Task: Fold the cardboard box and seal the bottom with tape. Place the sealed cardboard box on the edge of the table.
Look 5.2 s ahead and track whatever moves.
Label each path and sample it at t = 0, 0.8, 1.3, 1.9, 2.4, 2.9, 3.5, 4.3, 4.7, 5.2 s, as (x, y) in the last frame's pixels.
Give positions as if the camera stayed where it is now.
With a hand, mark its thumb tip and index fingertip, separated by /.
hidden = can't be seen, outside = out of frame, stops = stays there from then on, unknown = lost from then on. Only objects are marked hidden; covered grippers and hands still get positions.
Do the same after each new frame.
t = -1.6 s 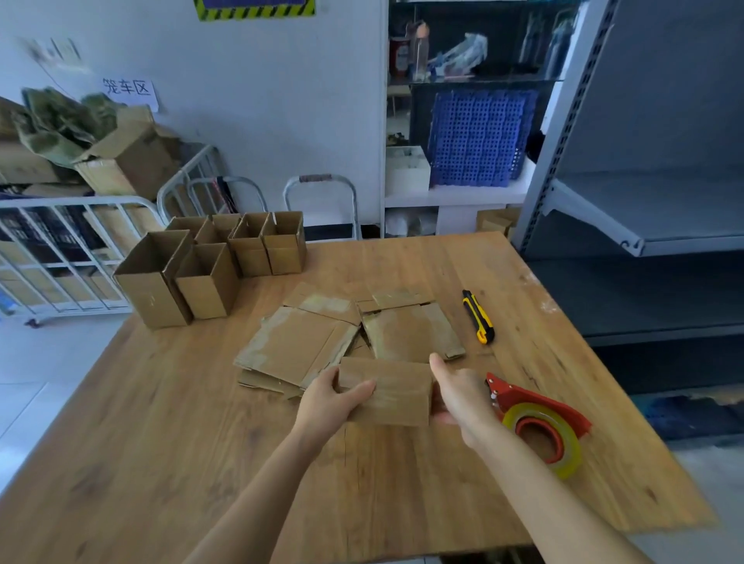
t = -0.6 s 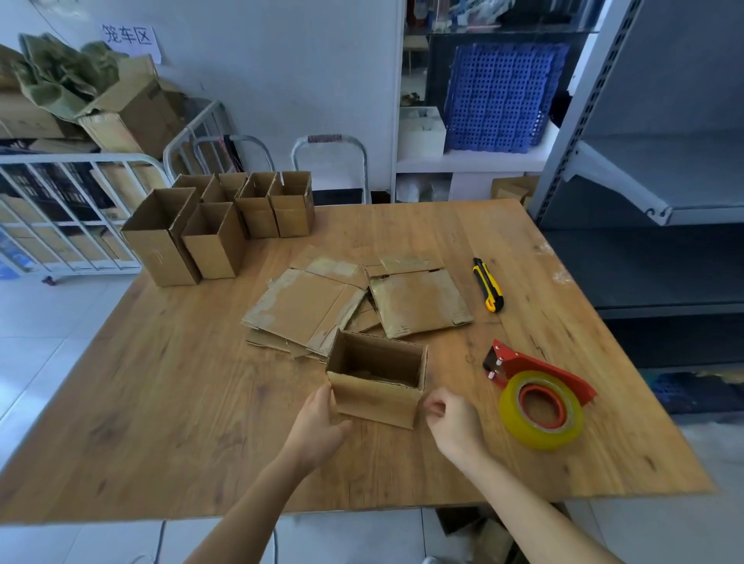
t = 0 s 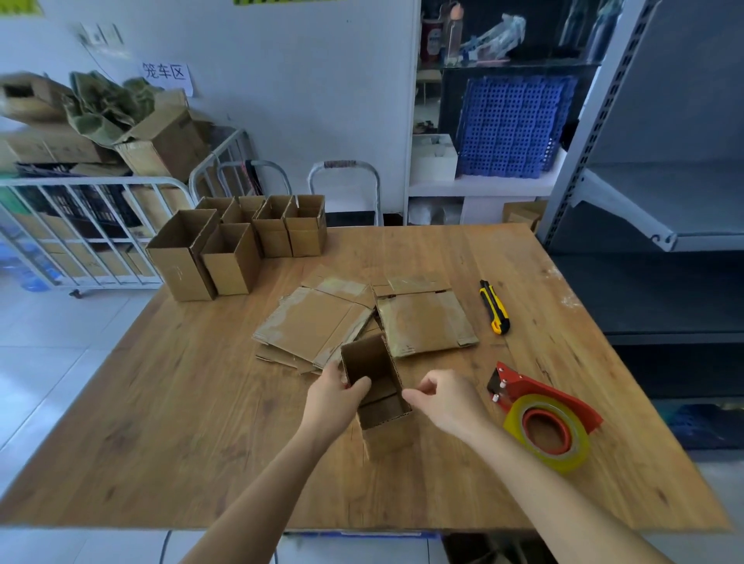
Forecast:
small cardboard box: (377, 395) (392, 392) (381, 336) (346, 235) (339, 220) stops
larger cardboard box with torn flaps: (313, 326) (313, 326) (313, 326) (313, 326) (313, 326) (313, 326) (313, 326) (310, 324) (321, 298) (396, 368)
left hand: (361, 378)/(347, 364) (354, 367)/(345, 359) (334, 349)/(320, 331) (306, 243)/(303, 230) (291, 257)/(293, 248) (284, 254)/(287, 251) (296, 286)/(297, 278) (267, 289)/(261, 287) (288, 294)/(289, 292) (374, 351)/(376, 344)
right hand: (404, 387)/(417, 397) (421, 396)/(426, 416) (418, 339)/(428, 351) (369, 234)/(369, 246) (357, 216)/(354, 219) (347, 207)/(348, 222) (350, 270)/(351, 280) (350, 329)/(353, 332) (380, 326)/(389, 317) (421, 362)/(475, 294)

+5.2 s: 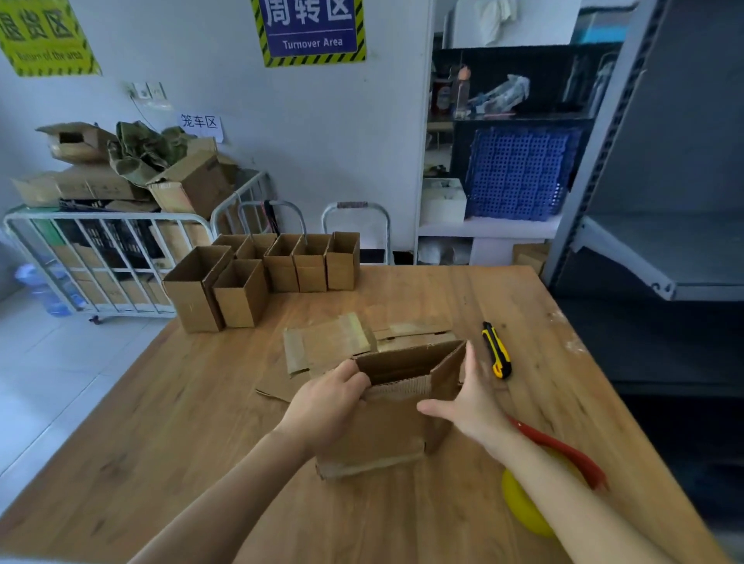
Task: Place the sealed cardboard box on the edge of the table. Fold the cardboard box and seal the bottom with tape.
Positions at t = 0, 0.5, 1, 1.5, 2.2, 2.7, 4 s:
larger cardboard box with torn flaps: (389, 409) (368, 422) (372, 422) (375, 416) (375, 419) (374, 426) (370, 432)
left hand: (366, 391)/(369, 384) (354, 414)/(356, 408) (322, 390)/(319, 370) (334, 393)/(347, 374) (339, 391)/(343, 383) (345, 391)/(352, 368) (371, 427)/(377, 371)
right hand: (413, 404)/(469, 338) (391, 437)/(433, 353) (397, 440)/(433, 353) (398, 432)/(435, 350) (417, 396)/(421, 383) (415, 404)/(414, 384) (406, 415)/(412, 380)

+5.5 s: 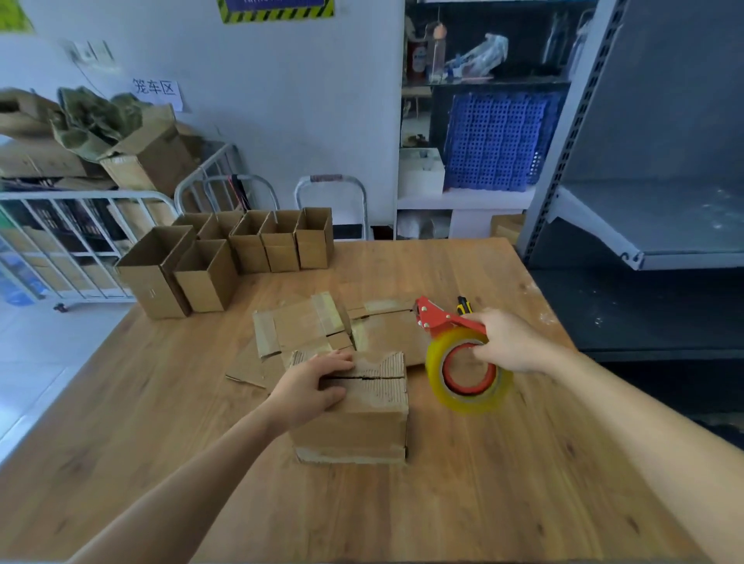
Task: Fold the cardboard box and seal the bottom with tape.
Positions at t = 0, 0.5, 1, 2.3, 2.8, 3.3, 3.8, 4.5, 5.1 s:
red tape dispenser with yellow tape: (465, 358) (390, 335) (377, 345) (373, 345) (368, 348) (350, 343) (375, 345) (370, 350) (363, 353)
left hand: (341, 387)/(355, 358) (344, 386)/(354, 360) (345, 385)/(354, 363) (325, 320)/(334, 317) (315, 342)/(318, 332) (302, 350)/(293, 346) (295, 361)/(282, 355) (277, 363)/(264, 353) (290, 369)/(274, 373)
right hand: (469, 350)/(451, 340) (407, 322)/(390, 282) (400, 365)/(375, 303) (389, 361)/(370, 301) (392, 369)/(364, 310) (368, 348)/(343, 304) (387, 349)/(357, 313) (372, 366)/(343, 331) (361, 363)/(335, 330)

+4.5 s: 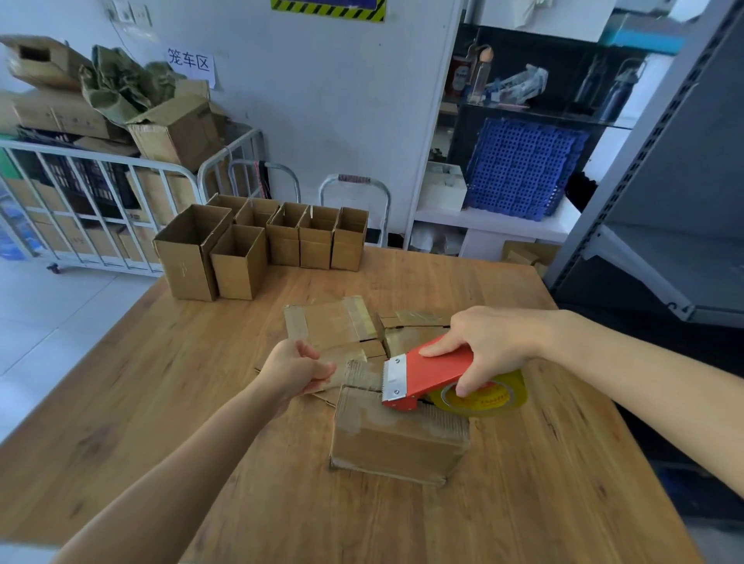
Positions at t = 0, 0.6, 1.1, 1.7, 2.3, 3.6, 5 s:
larger cardboard box with torn flaps: (399, 427) (399, 427) (399, 427) (399, 422) (412, 426) (428, 421) (412, 417)
red tape dispenser with yellow tape: (459, 374) (450, 375) (449, 375) (463, 371) (539, 416) (585, 460) (559, 481)
left hand: (333, 370)/(319, 357) (341, 377)/(321, 377) (318, 395)/(305, 380) (402, 438)/(384, 343) (403, 441)/(392, 349) (486, 453)/(463, 374) (480, 419)/(455, 382)
right hand: (449, 389)/(412, 347) (435, 384)/(402, 344) (433, 383)/(400, 343) (450, 377)/(417, 330) (545, 442)/(496, 377) (588, 506)/(541, 417) (543, 480)/(517, 449)

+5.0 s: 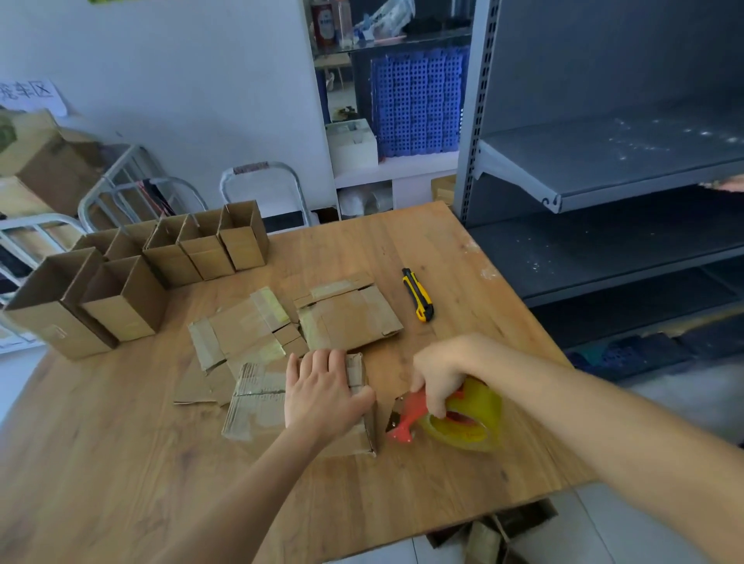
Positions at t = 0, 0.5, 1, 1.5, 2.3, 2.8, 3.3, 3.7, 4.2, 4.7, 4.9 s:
larger cardboard box with torn flaps: (300, 405) (297, 408) (301, 404) (301, 402) (303, 406) (300, 408) (297, 353) (318, 380) (312, 400) (310, 400) (307, 404)
red tape dispenser with yellow tape: (451, 413) (474, 410) (475, 414) (477, 417) (494, 406) stops
left hand: (366, 382)/(346, 352) (365, 381)/(343, 351) (368, 382)/(344, 350) (369, 381)/(345, 352) (271, 381)/(250, 394) (243, 372)/(243, 411) (245, 370)/(240, 342) (256, 436)/(262, 406) (232, 398)/(244, 405) (284, 376)/(222, 368) (285, 399)/(267, 400)
right hand: (438, 417)/(422, 393) (477, 402)/(456, 380) (477, 407)/(468, 400) (472, 388)/(475, 379) (358, 381)/(354, 372) (350, 363)/(364, 401) (353, 338)/(365, 357) (392, 417)/(376, 410) (387, 371)/(379, 369) (335, 367)/(342, 352) (342, 383)/(366, 393)

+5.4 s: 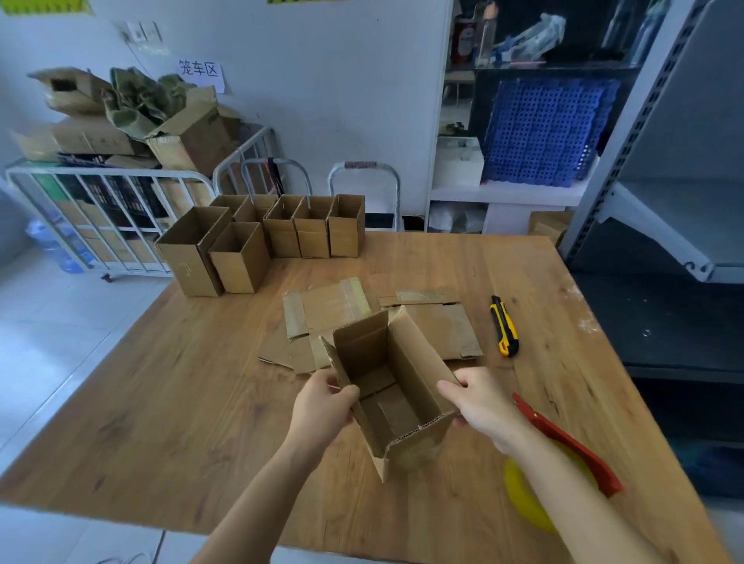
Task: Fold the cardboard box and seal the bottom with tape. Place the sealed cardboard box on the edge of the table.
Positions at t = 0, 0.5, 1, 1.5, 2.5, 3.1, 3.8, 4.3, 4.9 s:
larger cardboard box with torn flaps: (392, 390) (369, 335) (330, 270) (277, 240) (269, 250) stops
cardboard box with old tape strips: (325, 314) (325, 314) (325, 314) (325, 314) (325, 314) (318, 313) (341, 311) (376, 392) (371, 388)
left hand: (352, 387)/(345, 377) (330, 325)/(308, 328) (263, 278)/(252, 262) (240, 260)/(239, 253) (251, 284)/(251, 283) (288, 313)/(285, 311) (308, 324)/(295, 310) (343, 352)/(341, 362) (313, 344)/(311, 345)
right hand: (442, 383)/(456, 402) (417, 340)/(431, 360) (357, 266)/(360, 278) (295, 238)/(290, 248) (299, 244)/(301, 267) (357, 315)/(369, 313) (375, 305)/(369, 303) (402, 374)/(385, 368) (411, 393)/(396, 387)

